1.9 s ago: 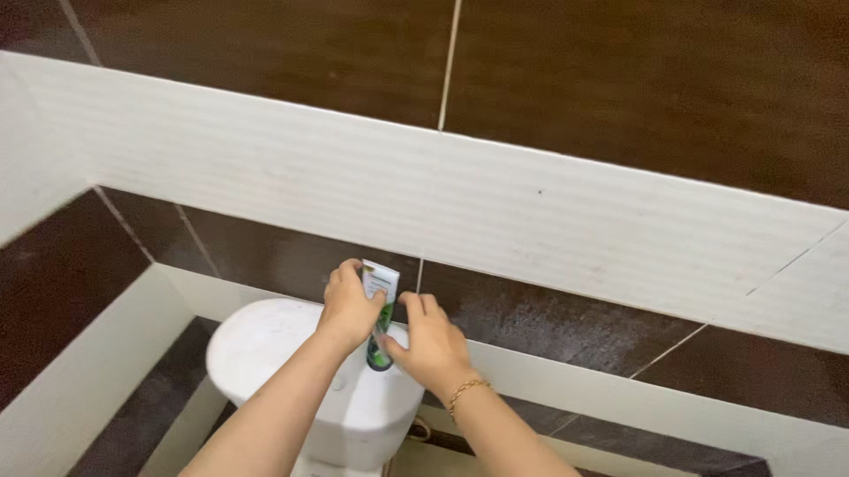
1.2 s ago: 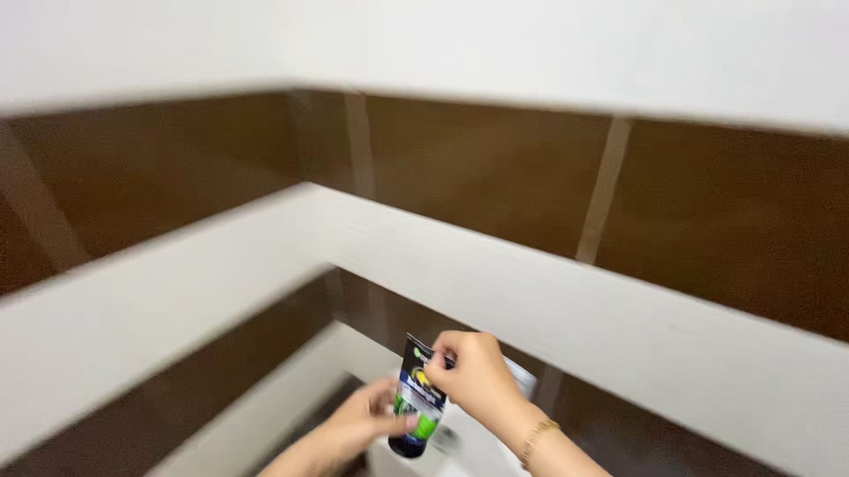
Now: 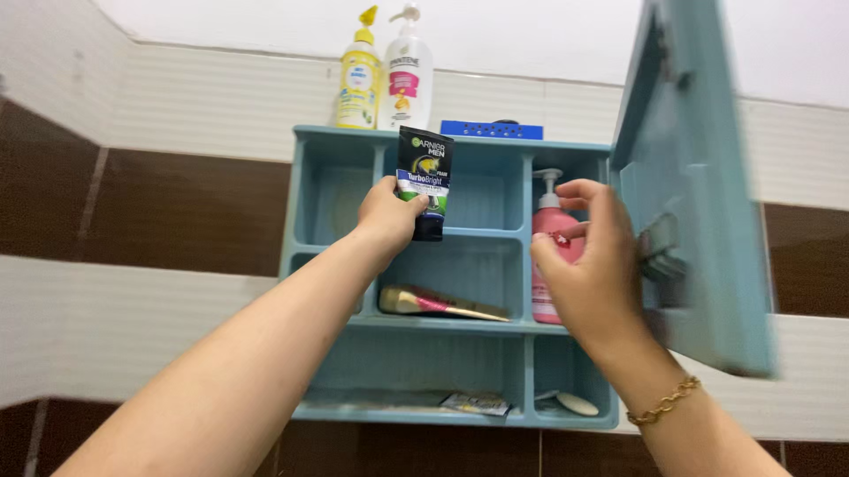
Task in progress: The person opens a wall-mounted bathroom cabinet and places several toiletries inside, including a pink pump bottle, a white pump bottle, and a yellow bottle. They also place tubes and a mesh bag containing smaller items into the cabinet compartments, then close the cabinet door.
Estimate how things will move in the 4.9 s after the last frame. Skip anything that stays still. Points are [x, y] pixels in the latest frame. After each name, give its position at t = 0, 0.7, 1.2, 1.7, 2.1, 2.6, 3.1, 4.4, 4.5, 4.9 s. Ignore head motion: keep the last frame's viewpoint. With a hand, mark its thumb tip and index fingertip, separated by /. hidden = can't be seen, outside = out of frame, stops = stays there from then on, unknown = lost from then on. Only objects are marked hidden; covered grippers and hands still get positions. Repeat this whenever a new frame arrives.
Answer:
black Garnier Men face wash tube: [424, 183] [418, 165] [419, 182] [414, 180] [419, 183] [388, 190] stops
white and green Himalaya tube: hidden hidden hidden hidden hidden hidden hidden outside outside [410, 447]
blue mirrored cabinet door: [690, 179] [552, 196] stops
left hand: [426, 198]/[413, 190] [407, 181]/[387, 171] [393, 191]/[387, 181] [392, 210]/[386, 204] [391, 208]/[392, 200] [502, 254]/[509, 211] outside outside outside [395, 441]/[402, 424]
right hand: [538, 238]/[561, 192] [399, 222]/[417, 167] [409, 218]/[414, 188] [409, 220]/[415, 201] [418, 221]/[423, 196] [522, 267]/[515, 222] outside outside outside [429, 444]/[417, 390]

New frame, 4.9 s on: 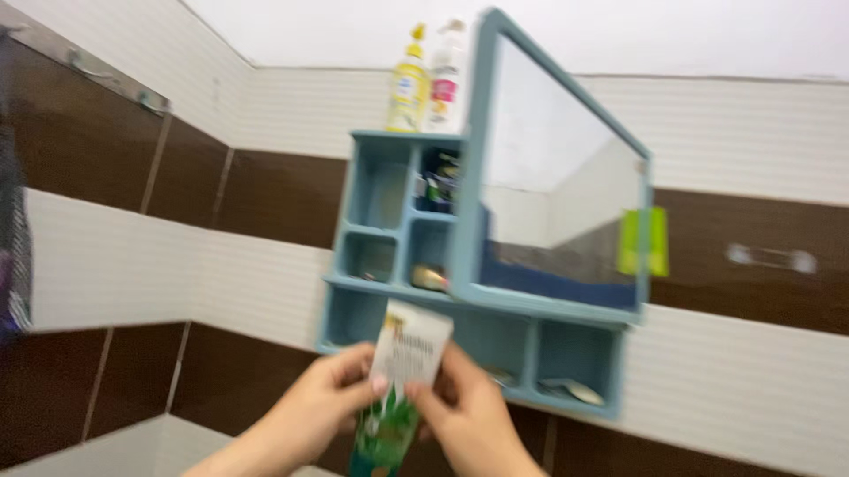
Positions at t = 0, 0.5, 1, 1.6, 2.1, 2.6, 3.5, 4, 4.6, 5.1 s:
white and green Himalaya tube: [399, 390] [313, 175] [339, 187] [375, 139] [407, 235] [431, 267] [442, 276] [449, 277] [438, 274] [438, 274]
blue mirrored cabinet door: [557, 179] [474, 175] [435, 202] stops
left hand: [385, 380]/[398, 372] [330, 174]/[327, 163] [353, 183]/[350, 181] [390, 140]/[385, 133] [408, 221]/[409, 214] [415, 270]/[432, 260] [427, 278]/[443, 268] [433, 277]/[443, 261] [407, 253]/[418, 233] [71, 148]/[66, 112]
right hand: [413, 389]/[415, 348] [358, 226]/[374, 191] [367, 198]/[368, 177] [405, 163]/[417, 141] [450, 261]/[445, 239] [461, 281]/[457, 270] [469, 277]/[460, 266] [460, 254]/[449, 240] [444, 216]/[446, 206] [147, 183]/[149, 169]

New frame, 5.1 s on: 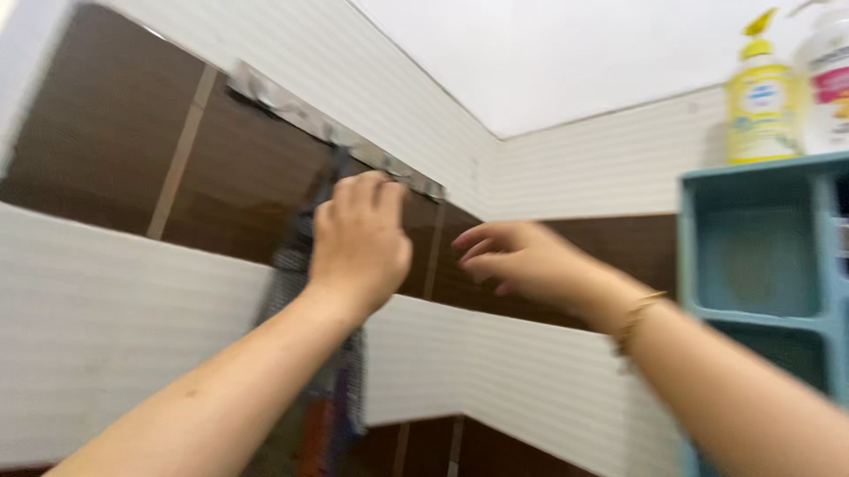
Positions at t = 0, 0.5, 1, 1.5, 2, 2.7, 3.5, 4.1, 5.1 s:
black mesh bag: [316, 358] [286, 330] [451, 312] [639, 360] outside outside outside outside outside
yellow toothbrush pack: hidden [233, 356] [401, 324] [598, 347] outside outside hidden outside outside
left hand: [398, 231]/[398, 190] [291, 215]/[286, 228] [445, 333]/[449, 314] [619, 372]/[613, 357] outside [731, 384]/[728, 385] outside outside outside
right hand: [469, 266]/[459, 248] [330, 219]/[334, 231] [501, 168]/[497, 179] [759, 185]/[729, 185] outside outside outside outside outside

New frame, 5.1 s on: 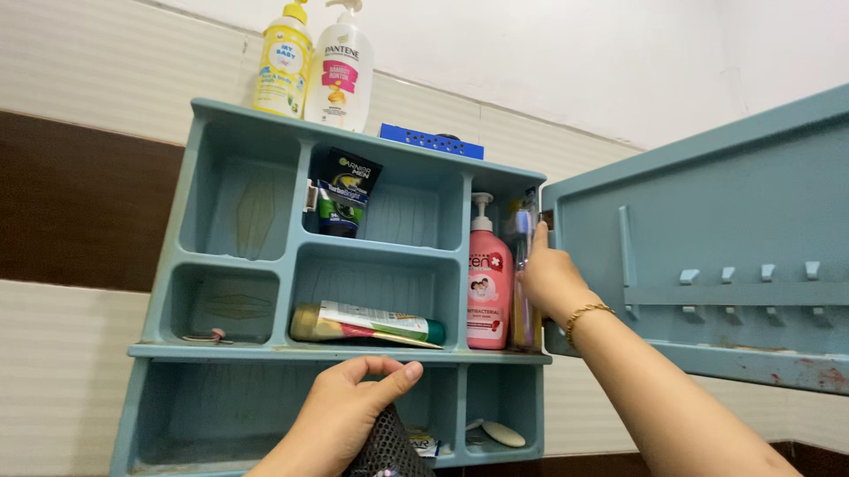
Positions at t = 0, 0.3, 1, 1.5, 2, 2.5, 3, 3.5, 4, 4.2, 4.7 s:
black mesh bag: [387, 450] [381, 450] [348, 406] [315, 332] [250, 343] [236, 375] [219, 411] [184, 403] [179, 413] [150, 365] outside
yellow toothbrush pack: [525, 272] [525, 277] [553, 288] stops
white Biore bottle: hidden hidden hidden hidden hidden hidden hidden hidden hidden outside [360, 275]
left hand: [414, 364]/[407, 381] [400, 353]/[400, 370] [286, 271]/[302, 299] [285, 420]/[212, 452] [139, 437]/[151, 387] [79, 466]/[90, 388] outside/[80, 425] outside/[74, 404] outside/[46, 410] outside/[9, 443] outside
right hand: [519, 278]/[546, 222] [513, 297]/[552, 231] [389, 286]/[377, 290] [308, 113]/[300, 120] [382, 186]/[380, 214] [284, 271]/[316, 252] [247, 278]/[248, 267] [251, 291]/[247, 297] [263, 314]/[276, 308] [237, 199]/[220, 198] [352, 177]/[342, 200]

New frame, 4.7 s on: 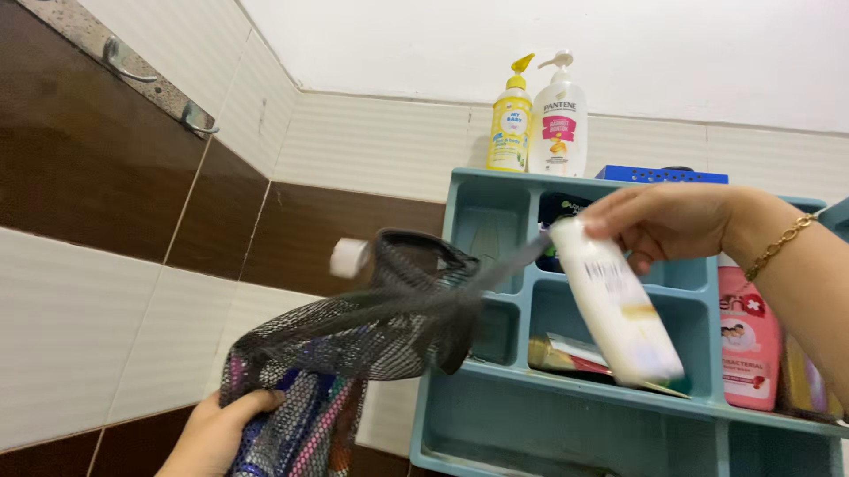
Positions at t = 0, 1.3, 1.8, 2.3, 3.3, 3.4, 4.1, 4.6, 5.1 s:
black mesh bag: [338, 351] [360, 402] [366, 405] [340, 377] [359, 353] [373, 347] [347, 374] [351, 419] [360, 400]
white Biore bottle: [614, 302] [464, 243] stops
small green bottle: hidden hidden hidden hidden hidden hidden hidden [311, 473] [314, 430]
left hand: [273, 395]/[278, 394] [301, 393]/[300, 387] [307, 386]/[306, 382] [290, 354]/[292, 346] [293, 345]/[303, 329] [289, 350]/[299, 337] [212, 326]/[259, 317] [279, 357]/[289, 339] [279, 429]/[302, 424]
right hand: [582, 225]/[568, 244] [460, 269]/[479, 237] [458, 272]/[485, 244] [447, 362]/[439, 383] [412, 260]/[393, 266] [426, 256]/[403, 270] [401, 304]/[388, 306] [371, 342]/[350, 316] [372, 352]/[354, 326]

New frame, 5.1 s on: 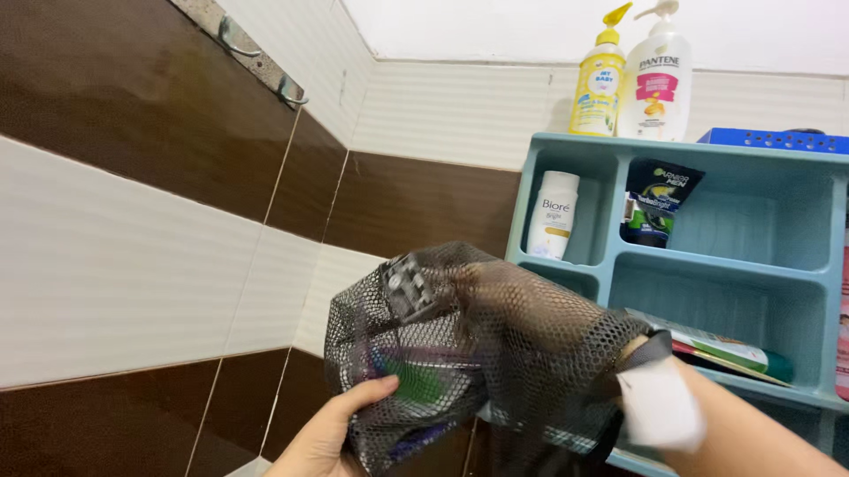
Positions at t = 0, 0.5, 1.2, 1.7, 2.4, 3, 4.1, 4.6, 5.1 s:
black mesh bag: [458, 358] [438, 372] [440, 382] [410, 366] [339, 356] [367, 357] [383, 331] [413, 329] [424, 343]
small green bottle: [414, 382] [403, 375] [406, 384] [420, 343] [589, 227] [576, 234] stops
left hand: [387, 377]/[400, 375] [369, 383]/[390, 375] [364, 364]/[387, 360] [351, 374]/[354, 363] [284, 361]/[296, 354] [310, 347]/[325, 343] [327, 325]/[347, 319] [336, 361]/[360, 342] [330, 352]/[359, 336]
right hand: [470, 313]/[449, 288] [458, 370]/[433, 349] [439, 372]/[420, 355] [436, 354]/[420, 332] [601, 242]/[609, 220] [563, 246]/[586, 205] [487, 379]/[470, 370] [529, 258]/[509, 257] [521, 306]/[486, 303]

